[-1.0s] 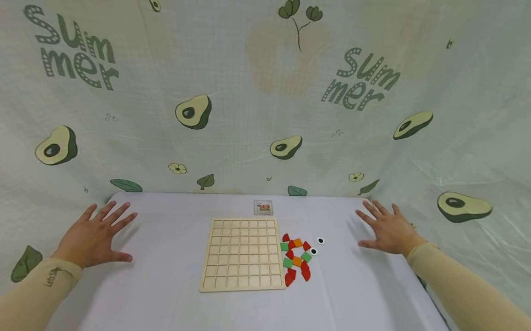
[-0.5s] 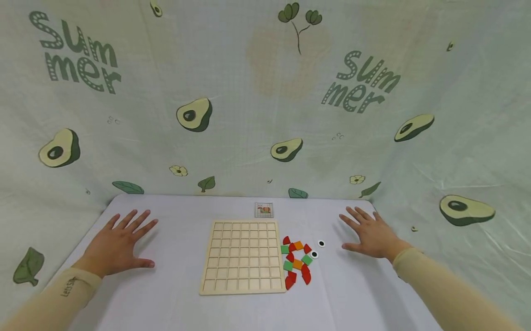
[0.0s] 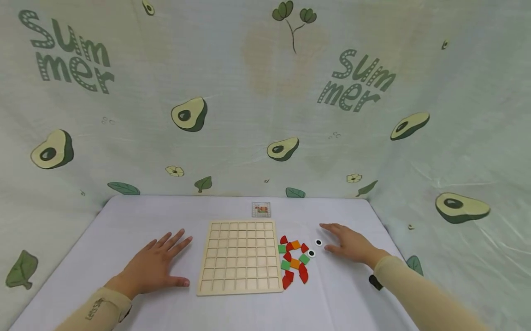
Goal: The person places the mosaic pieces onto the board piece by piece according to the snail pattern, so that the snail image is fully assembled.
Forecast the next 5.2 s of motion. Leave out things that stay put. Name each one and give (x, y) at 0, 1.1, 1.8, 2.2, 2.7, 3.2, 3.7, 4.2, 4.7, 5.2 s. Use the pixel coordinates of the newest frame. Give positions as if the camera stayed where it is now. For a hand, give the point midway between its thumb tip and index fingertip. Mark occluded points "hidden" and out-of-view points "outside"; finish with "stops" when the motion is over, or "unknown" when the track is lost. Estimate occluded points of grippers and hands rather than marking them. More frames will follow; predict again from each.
white eye tile with black pupil: (319, 242) (320, 244) (315, 232) (282, 222) (231, 227) (225, 232) stops
left hand: (188, 264) (205, 279) stops
right hand: (326, 240) (320, 248) (314, 237) (280, 227) (230, 231) (222, 236) (225, 235) (290, 237) (313, 258) (313, 258)

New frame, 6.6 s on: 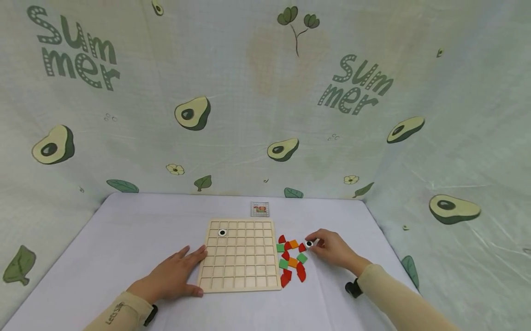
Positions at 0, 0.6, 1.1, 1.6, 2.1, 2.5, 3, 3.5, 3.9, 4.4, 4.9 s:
white eye tile with black pupil: (309, 244) (268, 229) (239, 228) (231, 232) stops
right hand: (309, 248) (268, 234) (238, 232) (232, 235) (242, 232) (289, 241) (306, 250) stops

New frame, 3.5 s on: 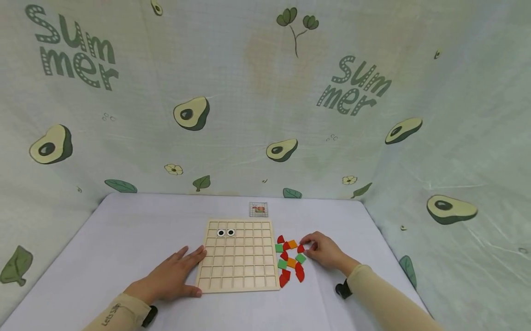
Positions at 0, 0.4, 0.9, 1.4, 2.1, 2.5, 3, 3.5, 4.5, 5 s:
red quarter-circle tile: (300, 249) (301, 249) (301, 249) (304, 248) (305, 245) (287, 237) (238, 234) (221, 240) stops
right hand: (305, 252) (306, 252) (304, 252) (307, 251) (308, 248) (288, 240) (238, 237) (221, 242) (235, 241) (292, 247)

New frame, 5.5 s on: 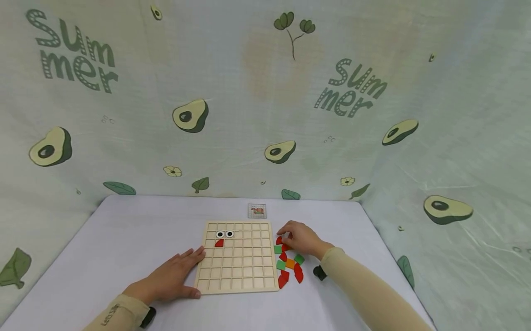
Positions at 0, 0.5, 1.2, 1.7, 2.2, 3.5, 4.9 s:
red quarter-circle tile: (279, 241) (280, 240) (283, 235) (281, 236) (282, 237) (286, 233) (235, 239)
right hand: (281, 242) (279, 241) (286, 239) (282, 241) (281, 241) (284, 238) (232, 243)

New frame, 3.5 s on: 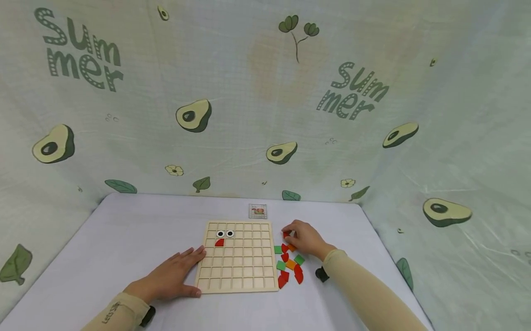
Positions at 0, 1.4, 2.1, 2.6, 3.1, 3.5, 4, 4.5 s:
red quarter-circle tile: (286, 234) (236, 238) (233, 239) (232, 241) stops
right hand: (285, 239) (233, 242) (229, 245) (231, 246) (229, 245) (237, 243) (282, 243) (295, 251)

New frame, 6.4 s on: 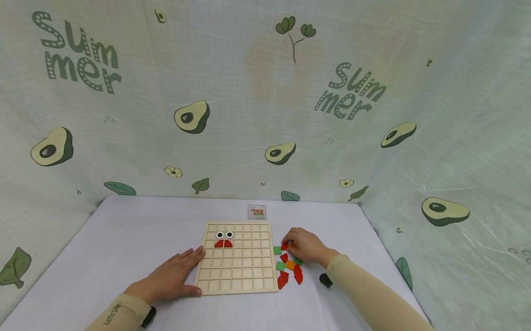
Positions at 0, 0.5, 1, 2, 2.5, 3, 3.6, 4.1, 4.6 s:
red quarter-circle tile: (284, 246) (284, 245) (285, 243) (246, 240) (238, 243) stops
right hand: (286, 251) (285, 250) (286, 248) (246, 243) (237, 246) (242, 244) (292, 249) (295, 252) (297, 252)

